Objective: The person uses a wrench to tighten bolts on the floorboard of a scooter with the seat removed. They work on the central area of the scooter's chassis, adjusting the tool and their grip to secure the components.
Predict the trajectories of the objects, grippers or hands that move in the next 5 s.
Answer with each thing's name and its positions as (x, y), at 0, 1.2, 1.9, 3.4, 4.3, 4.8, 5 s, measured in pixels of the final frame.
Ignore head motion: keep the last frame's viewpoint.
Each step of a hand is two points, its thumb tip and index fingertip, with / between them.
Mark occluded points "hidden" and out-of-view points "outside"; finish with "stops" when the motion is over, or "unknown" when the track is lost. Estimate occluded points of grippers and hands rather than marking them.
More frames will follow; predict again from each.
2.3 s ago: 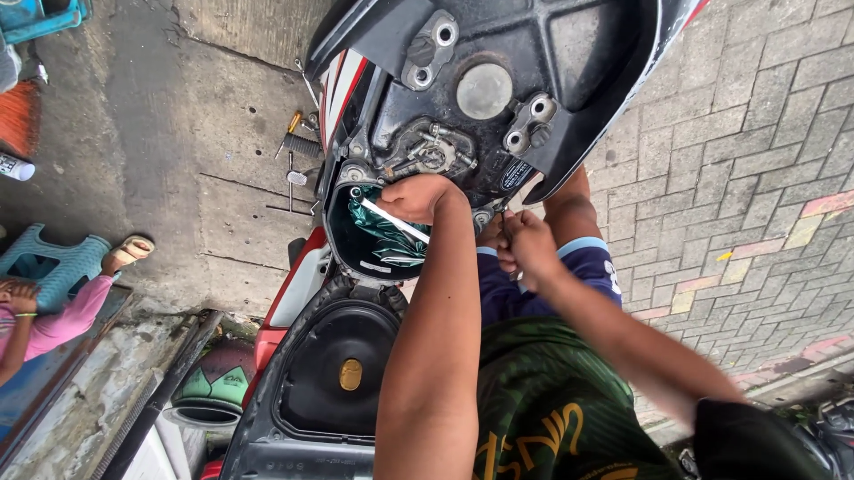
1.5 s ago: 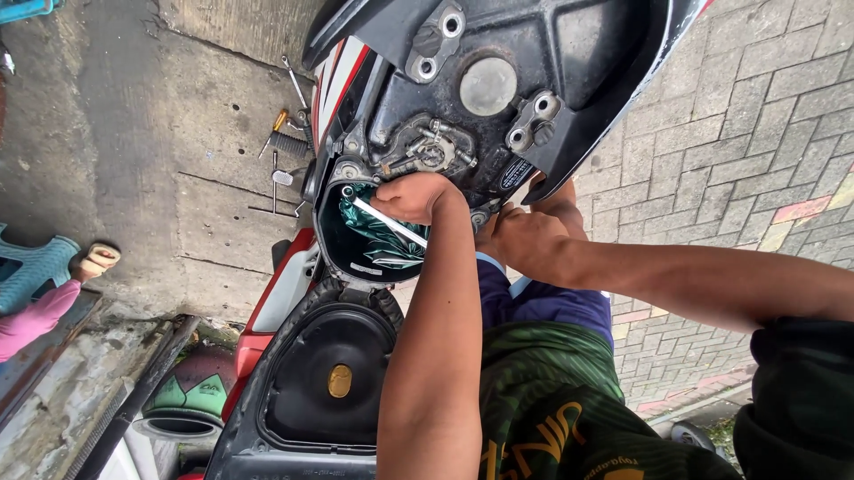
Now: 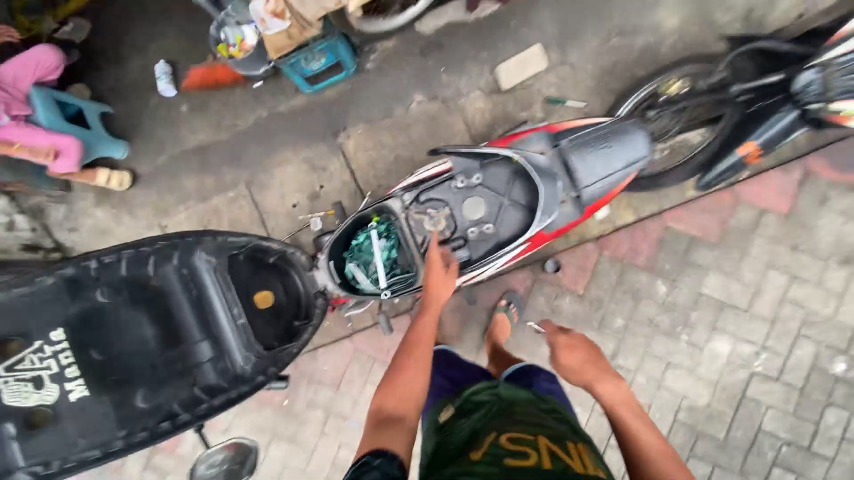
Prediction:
small silver wrench: (536, 327) (405, 336) (487, 240) (448, 195) (413, 179) (392, 168) (401, 169)
left hand: (455, 263)/(443, 234) (384, 402)/(388, 396) (430, 338)/(429, 334) (420, 269)/(419, 268) (401, 231)/(403, 240) (407, 229)/(411, 237) (409, 229)/(413, 237)
right hand: (561, 351)/(537, 330) (411, 341)/(405, 334) (488, 249)/(498, 248) (443, 197)/(453, 193) (407, 189)/(412, 190) (394, 176)/(397, 178) (403, 176)/(403, 178)

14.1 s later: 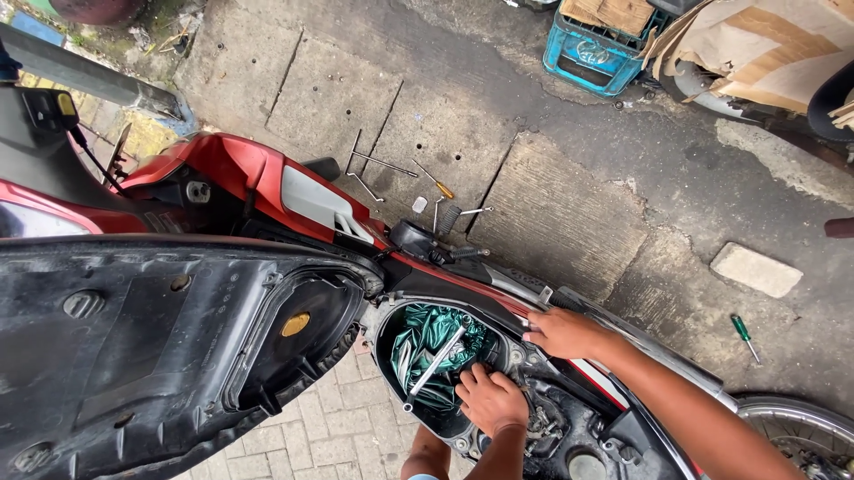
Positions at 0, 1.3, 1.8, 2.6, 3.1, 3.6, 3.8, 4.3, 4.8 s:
small silver wrench: (530, 324) (533, 324) (548, 327) (538, 335) (566, 335) (596, 335) (599, 334) (601, 331) (555, 338)
right hand: (528, 335)/(544, 337) (531, 336)/(534, 325) (549, 332)/(534, 326) (539, 337)/(555, 339) (534, 334)/(539, 325) (558, 337)/(529, 327) (552, 357)/(535, 331) (562, 344)/(534, 331) (525, 338)/(532, 324)

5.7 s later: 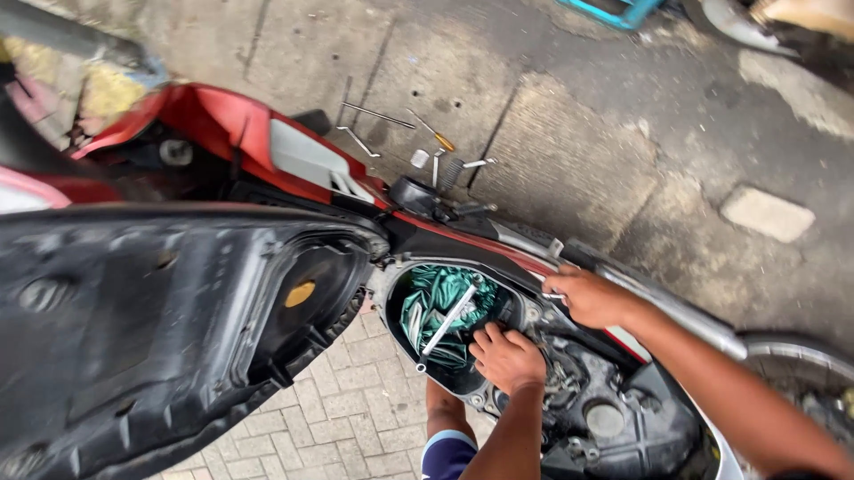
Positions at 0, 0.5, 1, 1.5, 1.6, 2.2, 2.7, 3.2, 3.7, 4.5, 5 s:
small silver wrench: (552, 296) (557, 276) (560, 290) (552, 277) (550, 274) (557, 290) (558, 275) (553, 296) (563, 346) (585, 454) (565, 315)
left hand: (508, 332)/(500, 331) (507, 337)/(502, 333) (505, 337)/(501, 332) (505, 339)/(500, 334) (507, 338)/(501, 333) (507, 336)/(501, 331) (508, 338)/(500, 334) (507, 336)/(499, 333) (507, 338)/(500, 332) (491, 304)/(486, 305) (491, 334)/(482, 334)
right hand: (569, 295)/(548, 292) (564, 276)/(552, 274) (560, 294)/(554, 292) (556, 284)/(550, 279) (565, 276)/(553, 272) (560, 297)/(554, 295) (560, 282)/(556, 282) (565, 297)/(553, 297) (575, 295)/(568, 284) (592, 475)/(586, 442) (579, 326)/(563, 307)

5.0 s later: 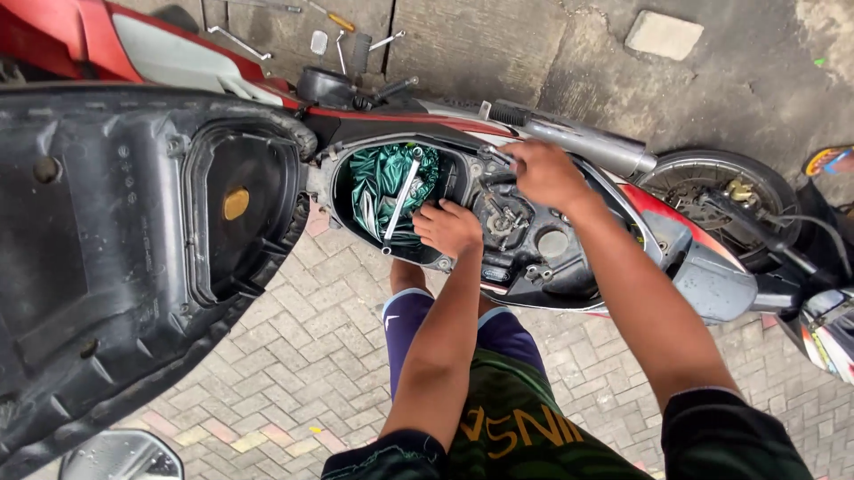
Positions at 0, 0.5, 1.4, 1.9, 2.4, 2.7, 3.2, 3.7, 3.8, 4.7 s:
small silver wrench: (503, 157) (492, 151) (490, 146) (490, 144) (490, 141) (487, 152) (471, 125) (496, 146) (496, 148) (500, 140)
right hand: (517, 163)/(499, 152) (511, 154)/(493, 150) (504, 146)/(489, 144) (464, 183)/(468, 164) (509, 144)/(494, 141) (502, 158)/(494, 157) (486, 120)/(482, 123) (512, 145)/(502, 141) (515, 147)/(504, 140) (518, 141)/(505, 138)

